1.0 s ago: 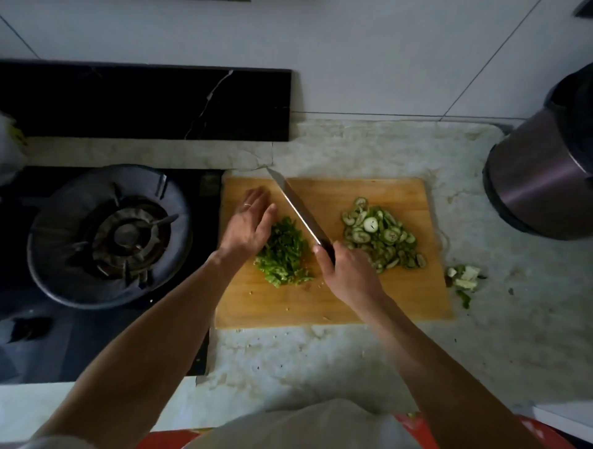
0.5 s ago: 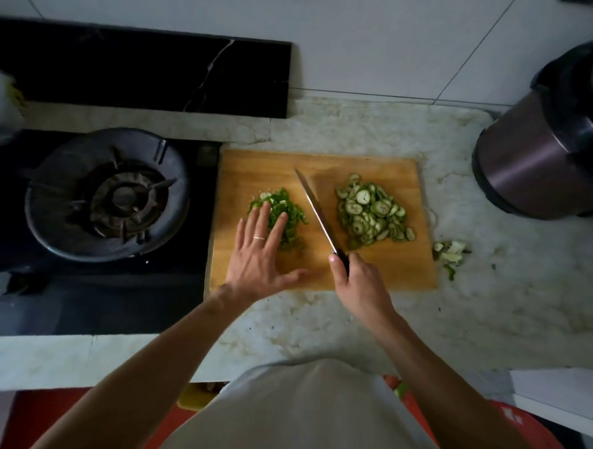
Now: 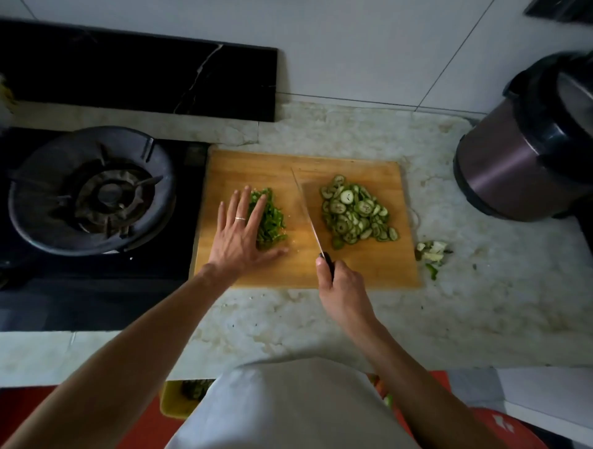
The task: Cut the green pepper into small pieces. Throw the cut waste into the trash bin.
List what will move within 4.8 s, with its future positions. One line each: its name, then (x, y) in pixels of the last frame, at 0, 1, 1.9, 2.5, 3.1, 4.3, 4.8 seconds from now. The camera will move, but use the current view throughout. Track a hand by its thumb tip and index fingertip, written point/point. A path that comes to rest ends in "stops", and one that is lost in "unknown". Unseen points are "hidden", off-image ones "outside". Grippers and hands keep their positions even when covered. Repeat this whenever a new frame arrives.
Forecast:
cleaver with black handle: (312, 225) (296, 200) (285, 193) (327, 210) (508, 280) (478, 263) (474, 262)
bunch of green and white vegetable scraps: (433, 255) (433, 255) (433, 255) (433, 255) (433, 255) hidden (448, 250)
left hand: (290, 249)/(261, 196) (264, 232)/(269, 198) (232, 250)/(248, 216) (276, 235)/(281, 222) (423, 265)/(423, 250) (460, 240)/(436, 233) (461, 253)/(458, 245)
right hand: (319, 257)/(326, 275) (308, 226)/(303, 256) (301, 212)/(292, 241) (336, 240)/(342, 265) (513, 312)/(502, 322) (492, 294)/(484, 305) (487, 300)/(481, 322)

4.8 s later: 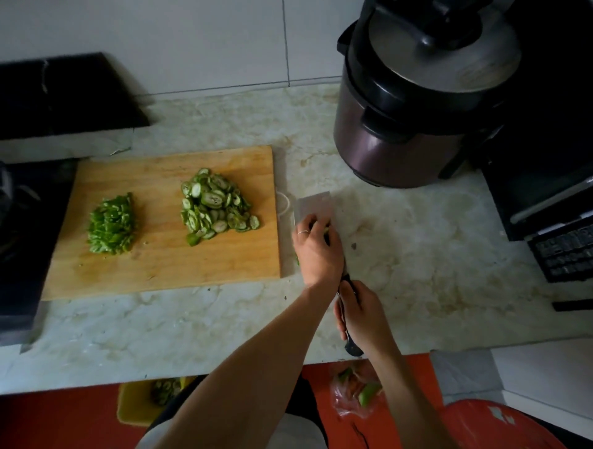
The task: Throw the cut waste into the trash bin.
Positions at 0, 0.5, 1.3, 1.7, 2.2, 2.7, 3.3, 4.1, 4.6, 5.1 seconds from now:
cleaver with black handle: (329, 241) (116, 281) outside (47, 444) (88, 410) outside (264, 339) (334, 238) (314, 237) (234, 283)
bunch of green and white vegetable scraps: (315, 231) (150, 251) (41, 442) (100, 412) (143, 402) (143, 402) hidden hidden hidden hidden
small green pepper scrap: hidden (271, 269) hidden hidden hidden hidden hidden (279, 259) (208, 289) outside
left hand: (326, 233)/(327, 224) (159, 248)/(158, 241) (24, 446)/(23, 438) (91, 410)/(89, 404) (119, 414)/(121, 407) outside (208, 317)/(216, 310) (270, 255)/(272, 249) (210, 284)/(211, 278) outside
right hand: (343, 282)/(337, 307) (190, 299)/(191, 320) outside (102, 418)/(117, 418) (130, 391)/(145, 384) outside (299, 356)/(302, 377) (341, 257)/(340, 270) (322, 260)/(337, 258) (60, 428)/(70, 419)

